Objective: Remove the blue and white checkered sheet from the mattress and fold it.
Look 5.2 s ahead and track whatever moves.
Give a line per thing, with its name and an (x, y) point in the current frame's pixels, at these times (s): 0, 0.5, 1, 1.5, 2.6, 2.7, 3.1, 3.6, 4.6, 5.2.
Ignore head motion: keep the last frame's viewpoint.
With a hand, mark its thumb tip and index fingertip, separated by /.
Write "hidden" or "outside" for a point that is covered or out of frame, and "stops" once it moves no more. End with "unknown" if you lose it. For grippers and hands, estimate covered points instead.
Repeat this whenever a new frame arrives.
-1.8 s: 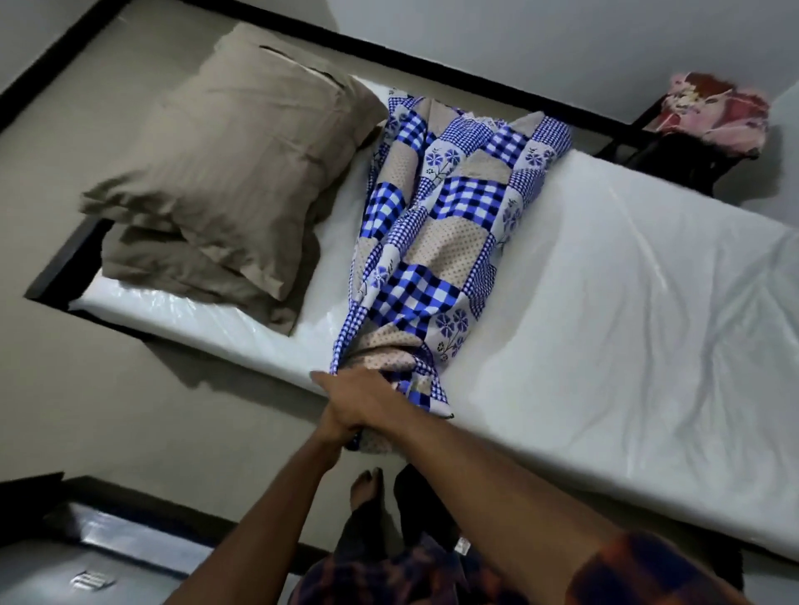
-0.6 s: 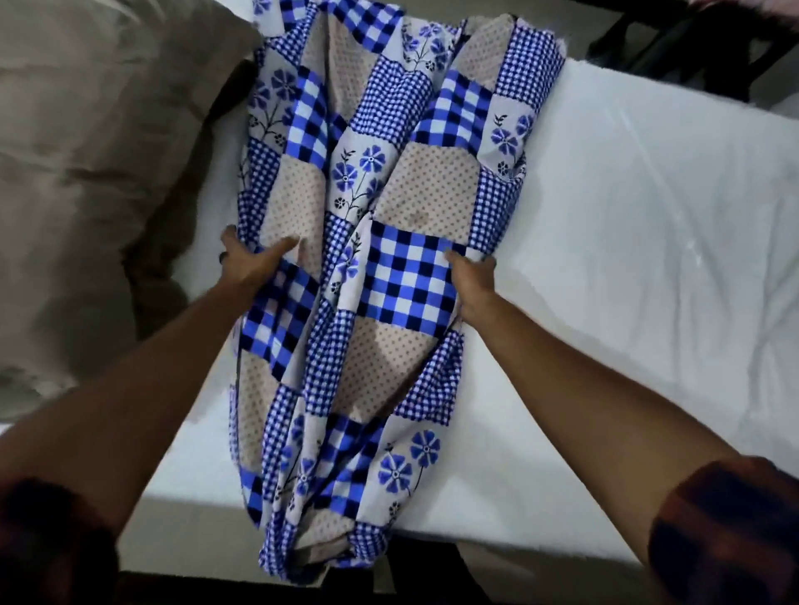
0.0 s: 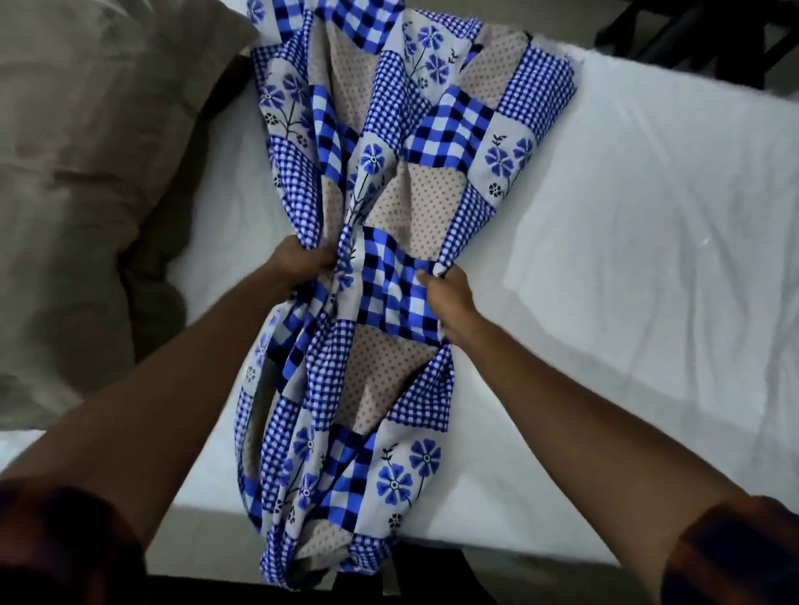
blue and white checkered sheet: (375, 268) (377, 293) outside outside (457, 304) (456, 301) (450, 300) (433, 309) (425, 310) (424, 315)
left hand: (336, 258)/(329, 249) (370, 294)/(342, 294) unknown
right hand: (421, 274)/(423, 274) (383, 323)/(391, 318) unknown

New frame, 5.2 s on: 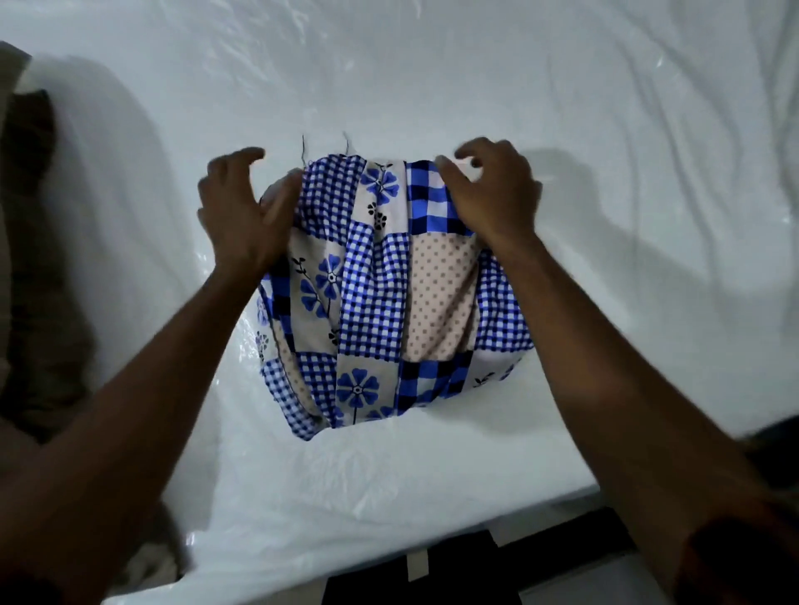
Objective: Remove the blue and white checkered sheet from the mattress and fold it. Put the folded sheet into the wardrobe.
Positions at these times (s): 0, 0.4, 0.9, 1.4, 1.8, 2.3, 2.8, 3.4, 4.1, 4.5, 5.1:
blue and white checkered sheet: (387, 297) (381, 297) (332, 379) hidden hidden hidden hidden hidden hidden hidden hidden
left hand: (295, 172)/(269, 161) (338, 287)/(311, 273) (266, 410)/(287, 371) unknown
right hand: (439, 153)/(457, 155) (445, 275)/(454, 256) (430, 348)/(415, 332) unknown

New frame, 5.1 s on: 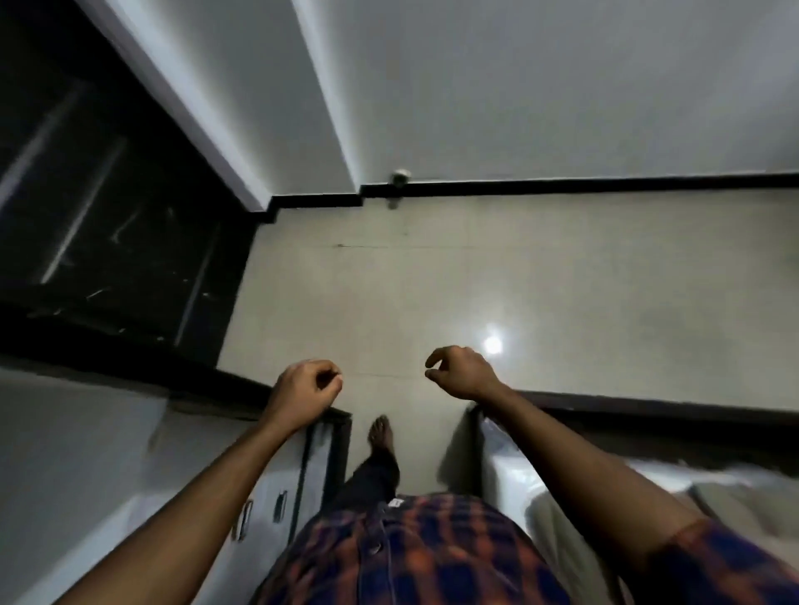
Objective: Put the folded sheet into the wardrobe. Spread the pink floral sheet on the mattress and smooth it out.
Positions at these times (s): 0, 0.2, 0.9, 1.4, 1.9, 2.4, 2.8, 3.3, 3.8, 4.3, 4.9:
left hand: (340, 378)/(338, 384) (383, 350)/(384, 354) (489, 271)/(492, 276) (659, 235)/(660, 239) outside outside outside outside unknown
right hand: (426, 372)/(425, 369) (491, 381)/(491, 382) (586, 355)/(584, 356) (717, 323)/(719, 319) outside outside outside outside unknown

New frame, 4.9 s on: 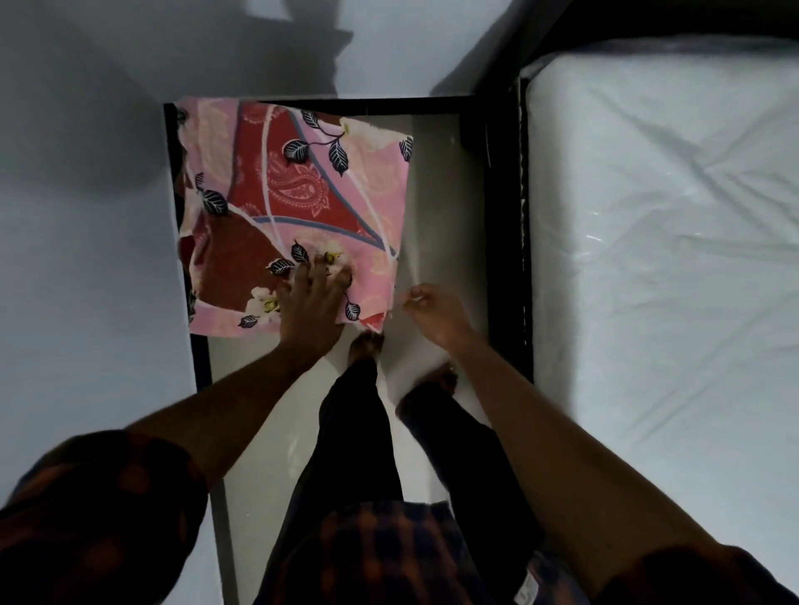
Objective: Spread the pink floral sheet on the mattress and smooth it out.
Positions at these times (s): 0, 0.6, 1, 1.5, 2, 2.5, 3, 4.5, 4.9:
pink floral sheet: (295, 218) (304, 227) (301, 226) (297, 235) (324, 234) (669, 182) (743, 285) outside (746, 376)
left hand: (333, 337)/(337, 282) (332, 278)/(339, 227) (343, 313)/(330, 288) (317, 174)/(302, 105) (325, 177)/(335, 159) outside (741, 334)/(735, 301) (719, 350)/(722, 327) (736, 350)/(736, 337)
right hand: (401, 307)/(402, 308) (411, 313)/(413, 246) (417, 290)/(424, 260) (348, 168)/(353, 117) (399, 199)/(399, 170) (794, 283)/outside (729, 404)/(751, 395) outside (747, 509)/(738, 497)

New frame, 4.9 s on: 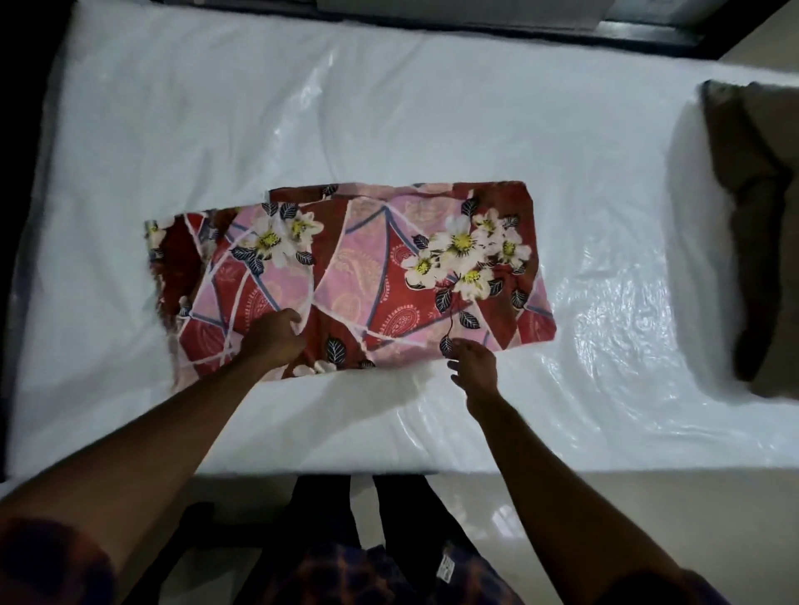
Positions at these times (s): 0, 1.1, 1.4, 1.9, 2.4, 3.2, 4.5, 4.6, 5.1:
pink floral sheet: (356, 277) (346, 250) (323, 241) (317, 249) (318, 239) (466, 270) (442, 266) (439, 265) (432, 267)
left hand: (305, 337)/(299, 321) (276, 240)/(269, 224) (267, 255)/(261, 250) (295, 273)/(288, 248) (355, 263)/(360, 252) (542, 346)/(543, 336) (354, 309)/(347, 315) (346, 288)/(339, 296) (346, 168)/(335, 148)
right hand: (452, 349)/(445, 347) (445, 179)/(455, 151) (365, 168)/(380, 153) (268, 190)/(301, 169) (366, 164)/(361, 177) (613, 320)/(611, 308) (337, 270)/(359, 248) (334, 254)/(355, 232) (355, 171)/(363, 148)

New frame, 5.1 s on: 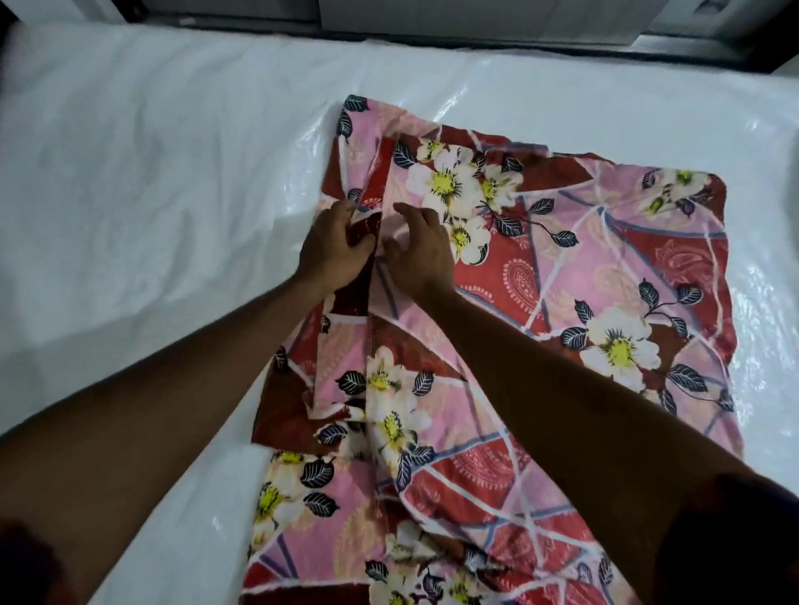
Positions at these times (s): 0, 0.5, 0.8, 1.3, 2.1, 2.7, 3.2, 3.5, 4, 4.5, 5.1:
pink floral sheet: (499, 368) (489, 359) (489, 362) (495, 371) (501, 397) (515, 402) (771, 435) (713, 429) (642, 402) (578, 392) (562, 383)
left hand: (377, 235)/(360, 207) (430, 242)/(429, 228) (439, 253)/(389, 204) (437, 245)/(431, 247) (475, 386)/(475, 359) (646, 445)/(647, 413) outside outside (590, 439)/(560, 390) (515, 404)/(480, 350) (426, 392)/(436, 378)
right hand: (389, 238)/(398, 206) (409, 192)/(421, 198) (465, 212)/(453, 207) (491, 203)/(474, 199) (564, 283)/(556, 264) (661, 348)/(649, 333) outside outside (653, 450)/(641, 397) (531, 416)/(543, 355) (467, 388)/(459, 359)

